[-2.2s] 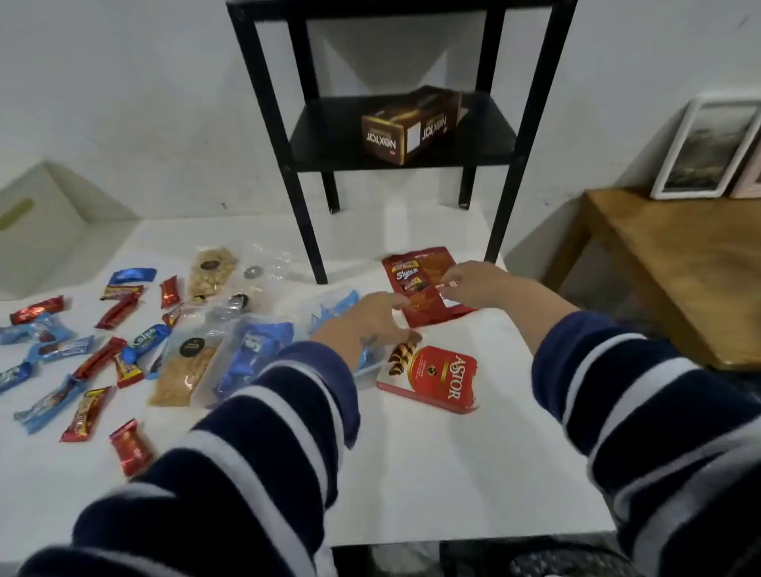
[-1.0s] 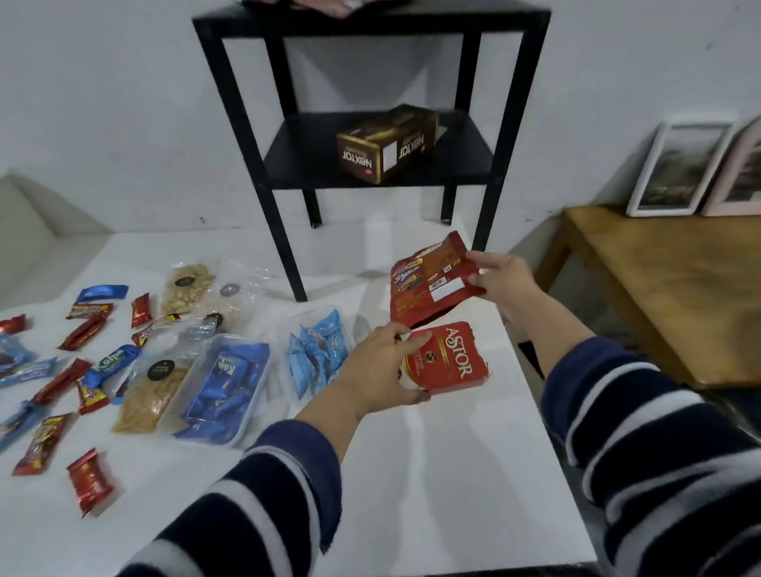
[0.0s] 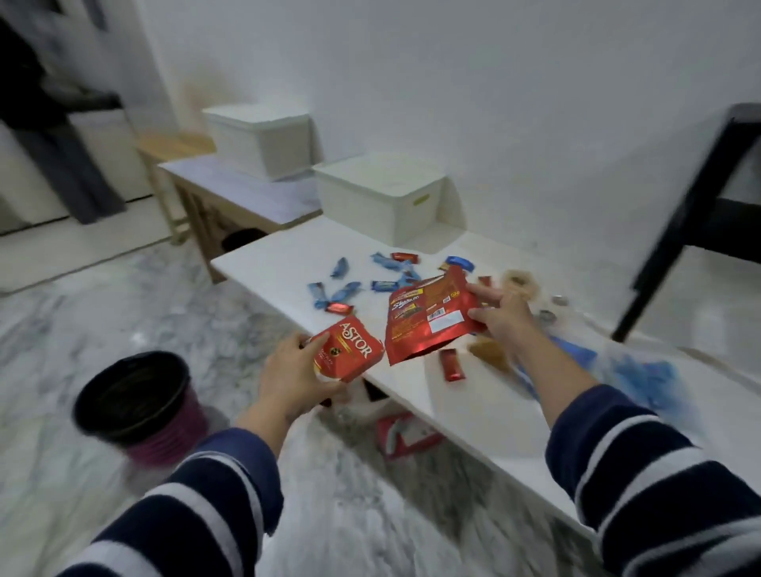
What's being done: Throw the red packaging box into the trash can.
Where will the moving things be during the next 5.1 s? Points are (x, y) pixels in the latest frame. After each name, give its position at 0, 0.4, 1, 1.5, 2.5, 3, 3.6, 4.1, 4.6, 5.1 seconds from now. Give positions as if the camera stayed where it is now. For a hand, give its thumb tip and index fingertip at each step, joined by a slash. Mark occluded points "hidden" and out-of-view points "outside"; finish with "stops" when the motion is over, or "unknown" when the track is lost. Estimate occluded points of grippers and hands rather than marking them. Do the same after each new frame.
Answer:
red Astor box: (344, 351) (148, 389) (79, 385) (81, 388) (146, 422) stops
red Share It pouch: (430, 315) (238, 332) (133, 327) (107, 337) (136, 382) stops
left hand: (351, 379)/(327, 327) (157, 406)/(121, 380) (83, 367)/(39, 372) (69, 358)/(41, 372) (82, 345)/(70, 353) (125, 266)/(121, 262) (310, 254)/(320, 248) (560, 261)/(560, 250) outside outside
right hand: (469, 315)/(466, 286) (274, 325)/(264, 302) (161, 312)/(150, 301) (127, 325)/(120, 322) (123, 329)/(125, 329) (158, 256)/(161, 254) (338, 266)/(358, 261) (623, 307)/(640, 297) outside outside

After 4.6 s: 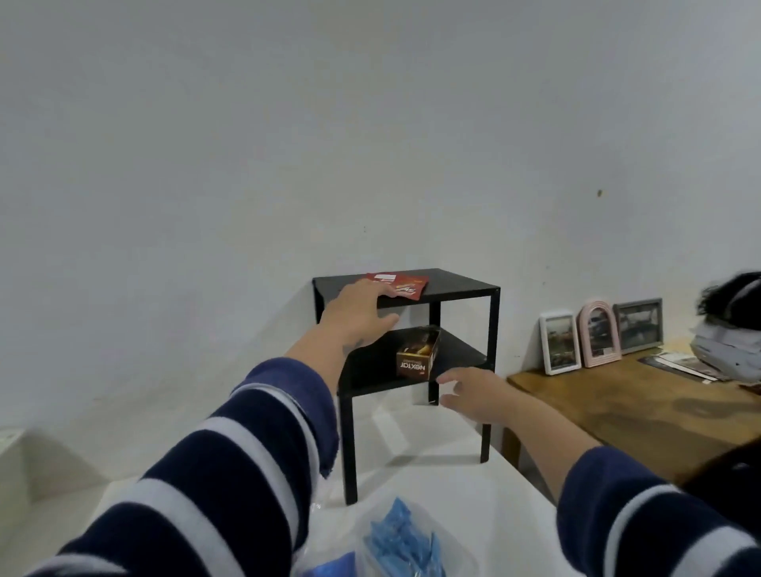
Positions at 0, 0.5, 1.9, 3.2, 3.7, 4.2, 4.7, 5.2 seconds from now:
red Share It pouch: (397, 284) (389, 282) outside hidden hidden hidden hidden hidden
brown Nextar box: (417, 353) (422, 339) (251, 537) hidden hidden hidden hidden hidden
left hand: (399, 314)/(395, 290) (418, 304)/(426, 278) outside unknown
right hand: (438, 397)/(434, 377) (394, 366)/(393, 335) (263, 516)/(268, 459) unknown

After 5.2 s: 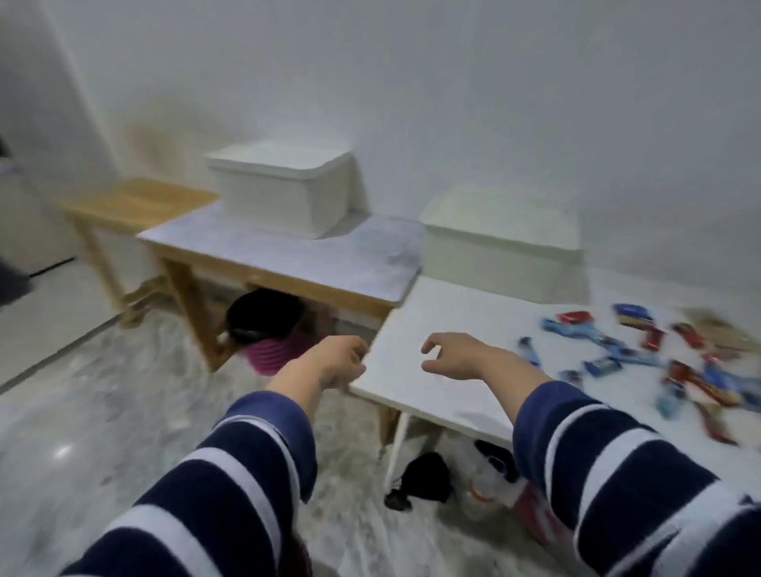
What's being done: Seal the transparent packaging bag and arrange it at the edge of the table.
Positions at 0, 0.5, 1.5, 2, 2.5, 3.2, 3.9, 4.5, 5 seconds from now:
left hand: (363, 366)/(367, 351) (632, 357)/(631, 346) outside outside outside outside outside outside outside
right hand: (424, 363)/(423, 352) (733, 385)/(724, 376) outside outside outside outside outside outside outside

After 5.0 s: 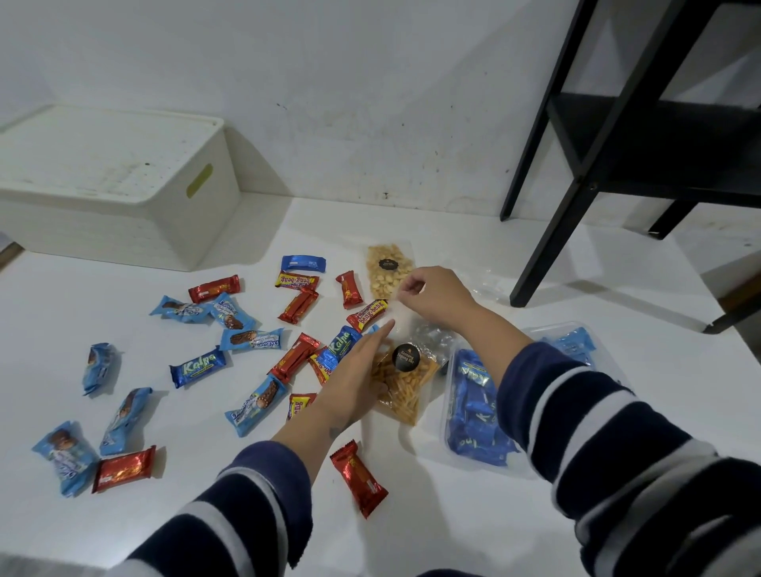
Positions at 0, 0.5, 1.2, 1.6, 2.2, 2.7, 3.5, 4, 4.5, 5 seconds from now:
clear bag of orange snack sticks: (404, 368) (396, 365) (395, 368) (398, 364) (364, 311) (312, 209) (279, 186) stops
left hand: (385, 380)/(388, 319) (370, 382)/(380, 316) (402, 302)/(408, 313) (406, 346)/(390, 309) (357, 327)/(335, 274) (290, 272)/(277, 249) (290, 275)/(279, 249) (322, 257)/(317, 244) (398, 286)/(375, 255) (389, 290)/(366, 242)
right hand: (400, 293)/(398, 298) (447, 312)/(439, 310) (414, 308)/(415, 308) (414, 297)/(413, 305) (373, 314)/(372, 272) (323, 210)/(321, 171) (293, 194)/(294, 161) (372, 246)/(358, 239) (409, 234)/(405, 222) (413, 224)/(401, 227)

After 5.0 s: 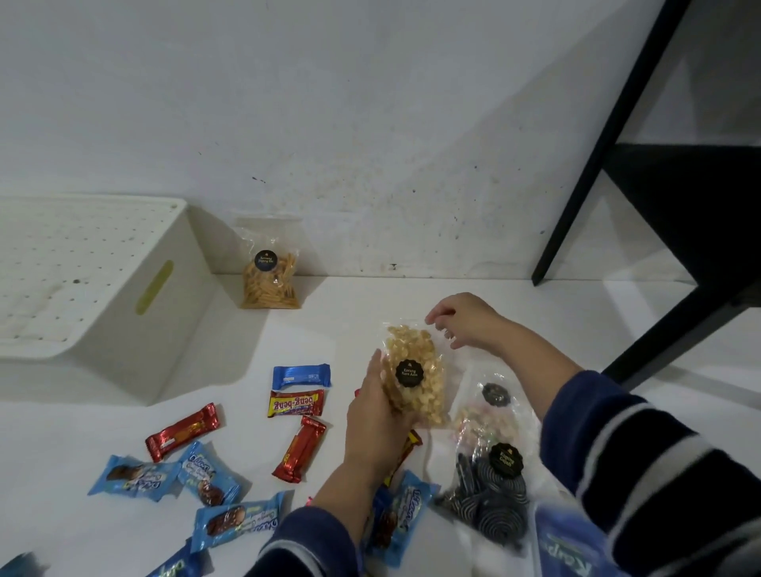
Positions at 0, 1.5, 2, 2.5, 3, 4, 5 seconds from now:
clear bag of pale nuts: (413, 375) (406, 454) (411, 466) (408, 470) (407, 467) (404, 459) (411, 456)
left hand: (420, 413)/(384, 348) (381, 455)/(392, 380) (388, 465)/(401, 395) (384, 464)/(396, 396) (382, 462)/(393, 393) (376, 462)/(384, 384) (390, 443)/(385, 387)
right hand: (442, 318)/(427, 324) (446, 392)/(438, 394) (435, 393)/(430, 397) (416, 394)/(413, 391) (437, 400)/(430, 399) (479, 411)/(454, 411) (435, 391)/(426, 399)

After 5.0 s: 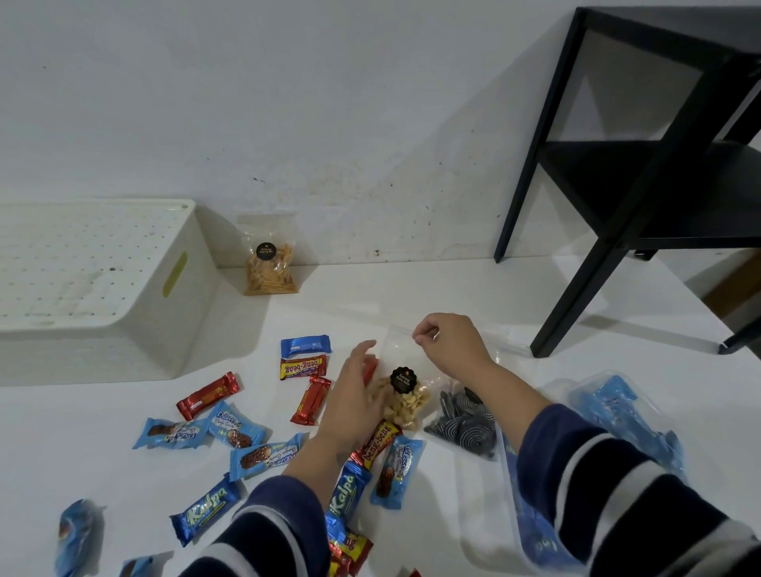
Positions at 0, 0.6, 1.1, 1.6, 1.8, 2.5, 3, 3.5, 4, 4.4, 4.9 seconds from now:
clear bag of pale nuts: (403, 387) (400, 387) (400, 384) (385, 374) (379, 338) (314, 266) stops
left hand: (386, 380)/(379, 338) (386, 340)/(391, 344) (389, 389)/(382, 348) (376, 390)/(361, 348) (318, 358)/(303, 337) (317, 384)/(285, 373) (304, 376)/(277, 342) (455, 394)/(424, 357) (477, 442)/(428, 373) (468, 459)/(419, 387) (468, 461)/(421, 392)
right hand: (419, 338)/(412, 343) (404, 346)/(405, 349) (405, 330)/(401, 337) (412, 376)/(390, 341) (404, 339)/(383, 302) (335, 264)/(324, 235) (352, 289)/(340, 265) (479, 350)/(458, 336) (513, 347)/(499, 343) (505, 357)/(501, 358) (497, 364)/(493, 363)

